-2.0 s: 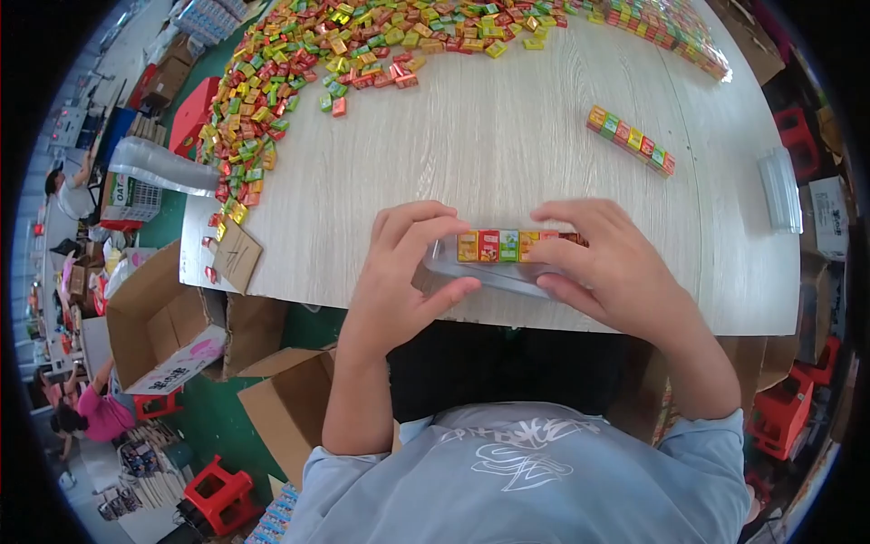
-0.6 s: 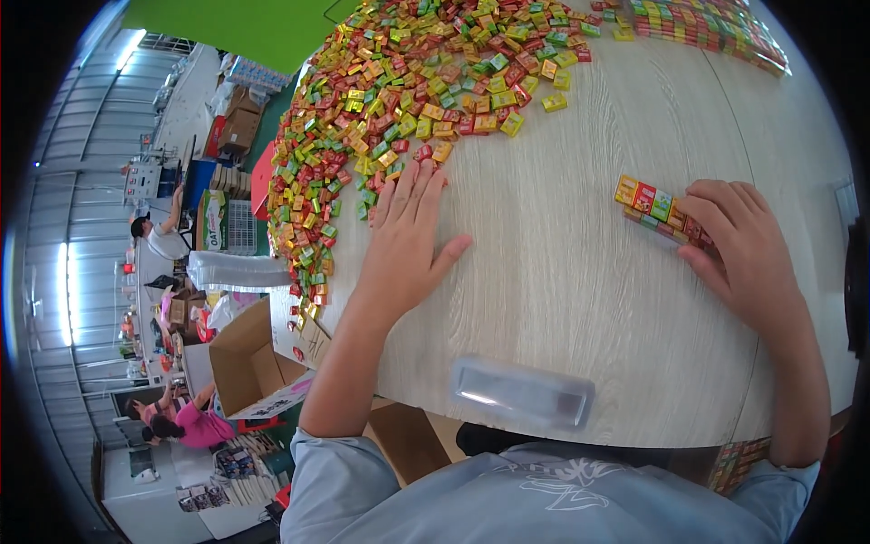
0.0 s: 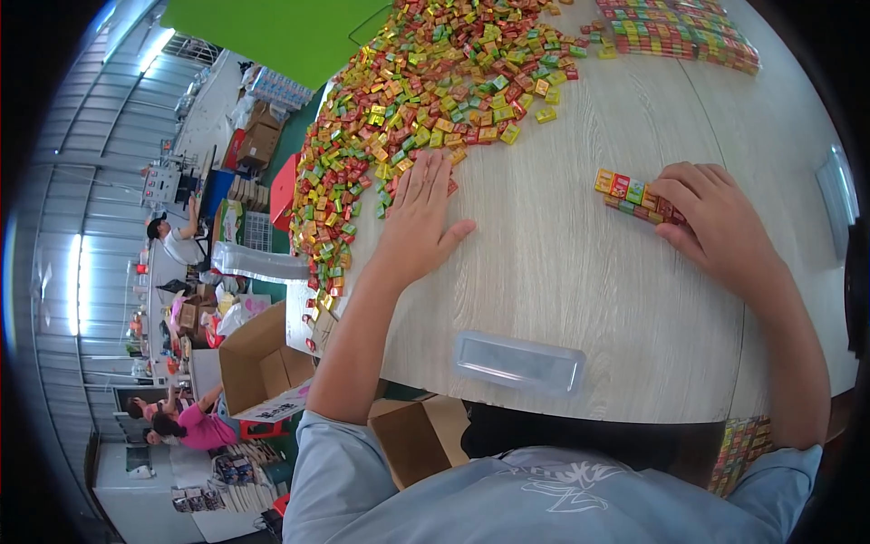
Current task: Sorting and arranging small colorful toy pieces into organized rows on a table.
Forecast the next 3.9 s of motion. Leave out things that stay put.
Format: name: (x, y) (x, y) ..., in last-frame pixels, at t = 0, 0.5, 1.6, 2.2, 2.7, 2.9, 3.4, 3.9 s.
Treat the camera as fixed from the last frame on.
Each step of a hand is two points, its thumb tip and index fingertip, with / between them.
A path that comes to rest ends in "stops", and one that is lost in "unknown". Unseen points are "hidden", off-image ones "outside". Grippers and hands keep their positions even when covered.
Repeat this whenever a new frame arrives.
row of colorful pieces with a green end: hidden hidden (459, 250) (455, 276) (434, 290) stops
left hand: (473, 220)/(444, 159) (499, 258)/(479, 182) (469, 266)/(452, 232) (467, 279)/(463, 261) (397, 224)/(381, 200) (406, 221)/(389, 200) (398, 223)/(385, 213) (405, 243)/(390, 235)
right hand: (669, 228)/(662, 190) (672, 231)/(665, 192) (519, 241)/(513, 225) (488, 273)/(479, 258) (438, 197)/(433, 182) (443, 184)/(431, 170) (458, 166)/(445, 148) (441, 145)/(438, 143)

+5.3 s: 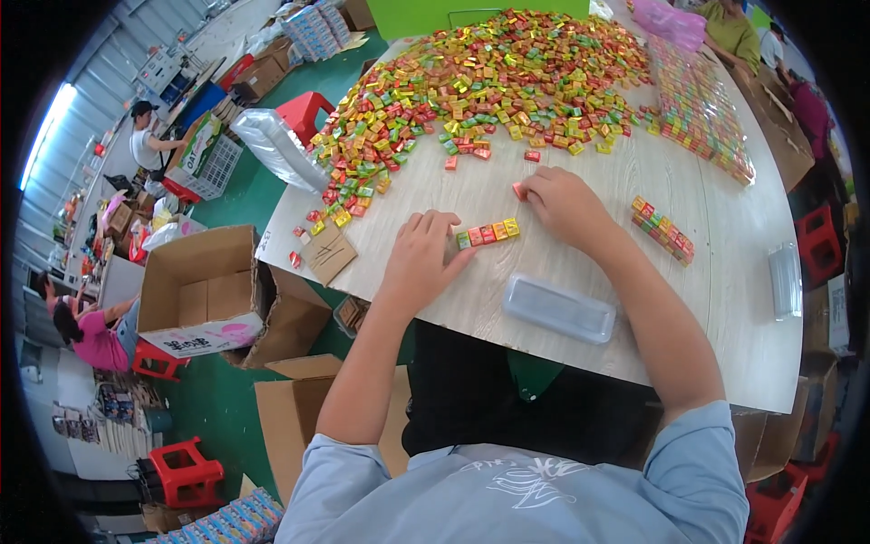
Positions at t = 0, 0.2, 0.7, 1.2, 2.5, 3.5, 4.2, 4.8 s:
row of colorful pieces with a green end: (488, 234) (489, 233) (492, 234) (502, 234) (548, 305) (577, 309) stops
clear plastic tray: (559, 307) (559, 307) (559, 307) (559, 307) (543, 308) (574, 318) (574, 319) (579, 313)
left hand: (468, 251)/(454, 225) (470, 251)/(459, 222) (472, 254)/(462, 225) (486, 249)/(480, 223) (518, 319)/(524, 274) (556, 332)/(563, 282) (551, 337)/(564, 279) (567, 329)/(571, 270)
right hand: (532, 193)/(524, 185) (533, 225)/(528, 226) (556, 202)/(551, 195) (521, 243)/(515, 220) (574, 352)/(577, 314) (582, 336)/(591, 314) (583, 337)/(590, 311) (603, 328)/(607, 288)

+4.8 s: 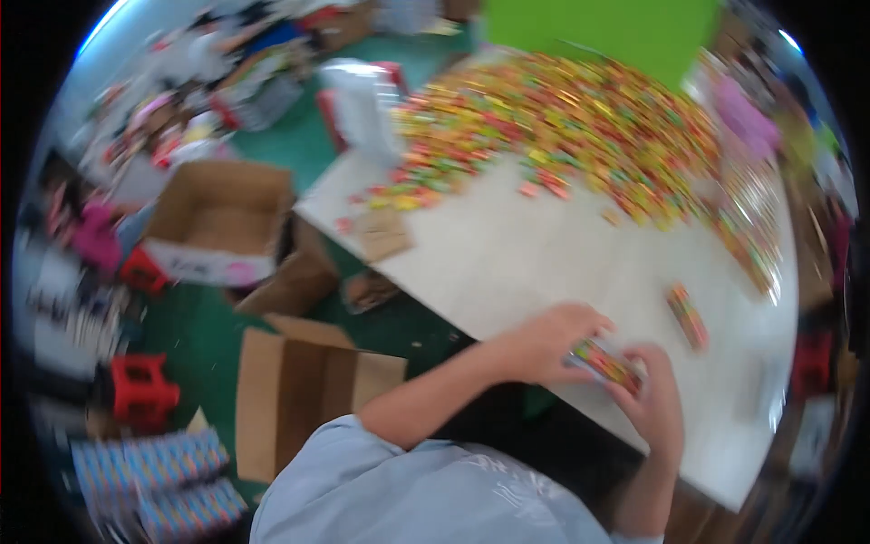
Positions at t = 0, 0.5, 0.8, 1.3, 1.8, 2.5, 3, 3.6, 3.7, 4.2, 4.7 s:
row of colorful pieces with a green end: (605, 366) (616, 365) (614, 363) (612, 365) (616, 366) (616, 366) (607, 363) (643, 343) (675, 322) (689, 310) (693, 315)
clear plastic tray: (600, 369) (618, 366) (615, 364) (616, 367) (619, 367) (617, 370) (600, 372) stops
left hand: (584, 379)/(605, 329) (593, 365)/(613, 336) (594, 360)/(613, 336) (588, 361)/(608, 348) (590, 360)/(606, 350) (585, 376)/(590, 369) (573, 370)/(590, 365) (565, 361)/(575, 332) (566, 355)/(576, 314) (580, 359)/(586, 320) (583, 357)/(585, 325)
right hand: (613, 388)/(630, 355) (621, 374)/(632, 349) (619, 373)/(630, 347) (619, 377)/(632, 349) (621, 374)/(631, 348) (619, 382)/(629, 349) (611, 389)/(626, 362) (640, 367)/(655, 344) (672, 343)/(685, 325) (685, 329)/(697, 317) (690, 332)/(702, 322)

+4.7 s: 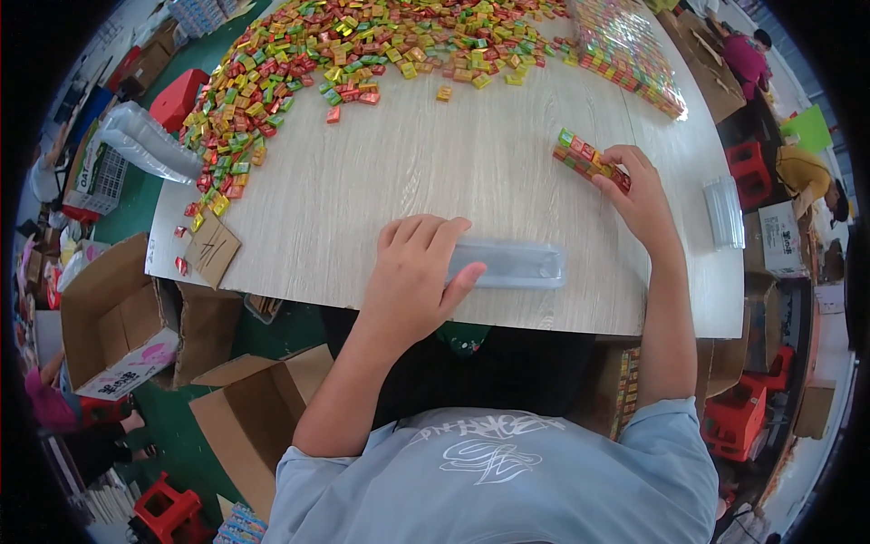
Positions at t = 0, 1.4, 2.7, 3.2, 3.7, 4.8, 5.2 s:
row of colorful pieces with a red end: hidden hidden (352, 118) (357, 123) (360, 124) (377, 117) (383, 115)
left hand: (475, 264)/(461, 225) (360, 122)/(357, 99) (357, 126)/(352, 109) (359, 133)/(356, 117) (366, 134)/(358, 121) (386, 127)/(368, 110) (385, 128)/(368, 112)
right hand: (599, 176)/(608, 161) (400, 100)/(382, 90) (421, 94)/(394, 84) (410, 99)/(400, 94) (412, 100)/(400, 92) (408, 91)/(408, 87) (416, 96)/(421, 90)

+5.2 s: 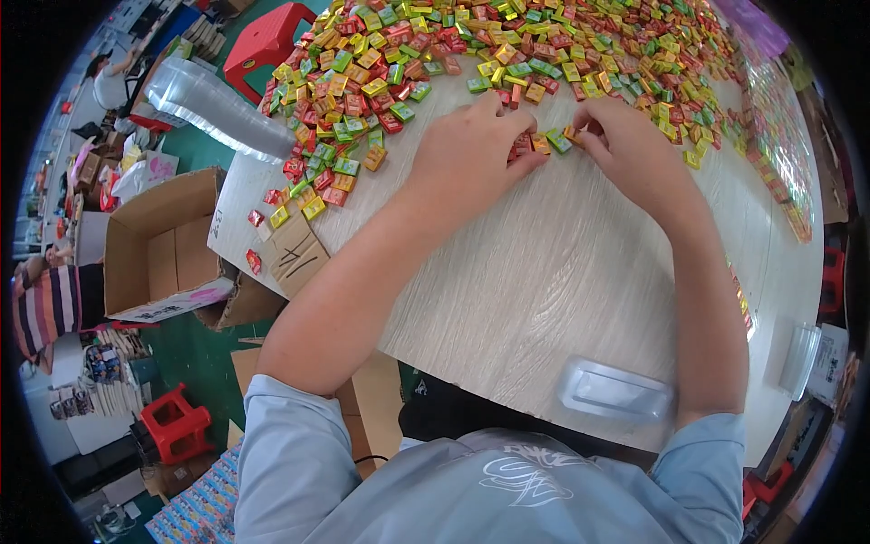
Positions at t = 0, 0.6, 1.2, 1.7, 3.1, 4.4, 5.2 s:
row of colorful pieces with a red end: (538, 143) (531, 148) (512, 158) (538, 161) (612, 351) (601, 364) (601, 368)
left hand: (539, 162)/(521, 132) (515, 166)/(511, 138) (509, 169)/(505, 148) (517, 171)/(509, 150) (596, 373)/(614, 344) (575, 392)/(605, 368) (570, 390)/(599, 337)
right hand: (584, 133)/(588, 125) (552, 164)/(544, 125) (618, 149)/(614, 126) (586, 157)/(580, 150) (635, 391)/(651, 365) (627, 409)/(655, 378) (618, 409)/(630, 391)

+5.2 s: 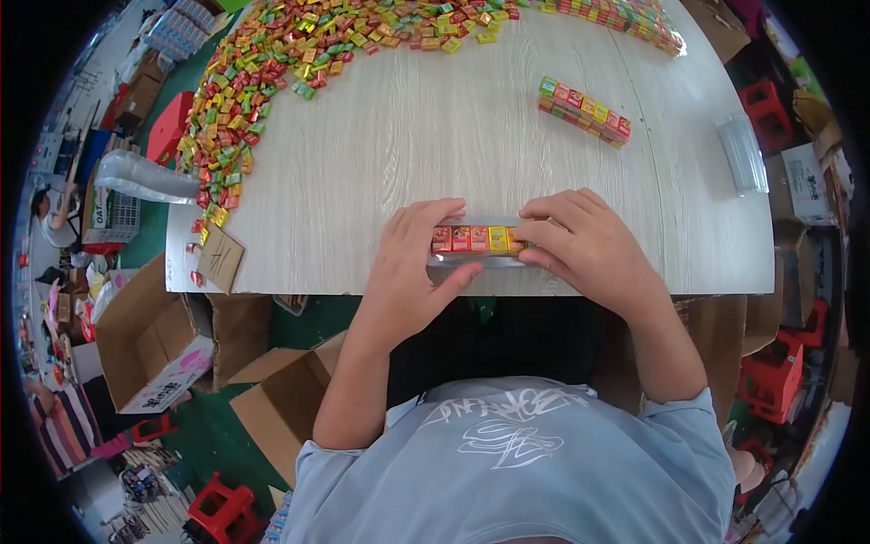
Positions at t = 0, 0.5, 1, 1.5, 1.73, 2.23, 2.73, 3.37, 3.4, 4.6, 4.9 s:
row of colorful pieces with a green end: (586, 106) (586, 106) (586, 106) (586, 106) (586, 106) (586, 106) (580, 89) (573, 93) (573, 92) (573, 106) (573, 106)
row of colorful pieces with a red end: (498, 239) (529, 248) (657, 202) (676, 166) (678, 153) (654, 152) (654, 152) (654, 152) (654, 152) (665, 167) (674, 169)
clear plastic tray: (495, 246) (500, 243) (473, 249) (479, 249) (484, 255) hidden hidden (493, 245) (495, 245) (503, 243) (505, 241)
left hand: (470, 267)/(454, 200) (473, 267)/(461, 194) (479, 267)/(465, 197) (488, 268)/(474, 202) (487, 268)/(473, 203) (500, 274)/(490, 226) (507, 287)/(495, 230) (494, 274)/(478, 216) stops
right hand: (525, 262)/(523, 236) (567, 271)/(561, 236) (679, 232)/(681, 208) (694, 193)/(695, 170) (696, 180)/(697, 158) (679, 126)/(674, 97) (619, 101)/(617, 81) (603, 96)/(602, 79) (602, 94)/(601, 77) (672, 187)/(676, 169) (687, 192)/(692, 178)

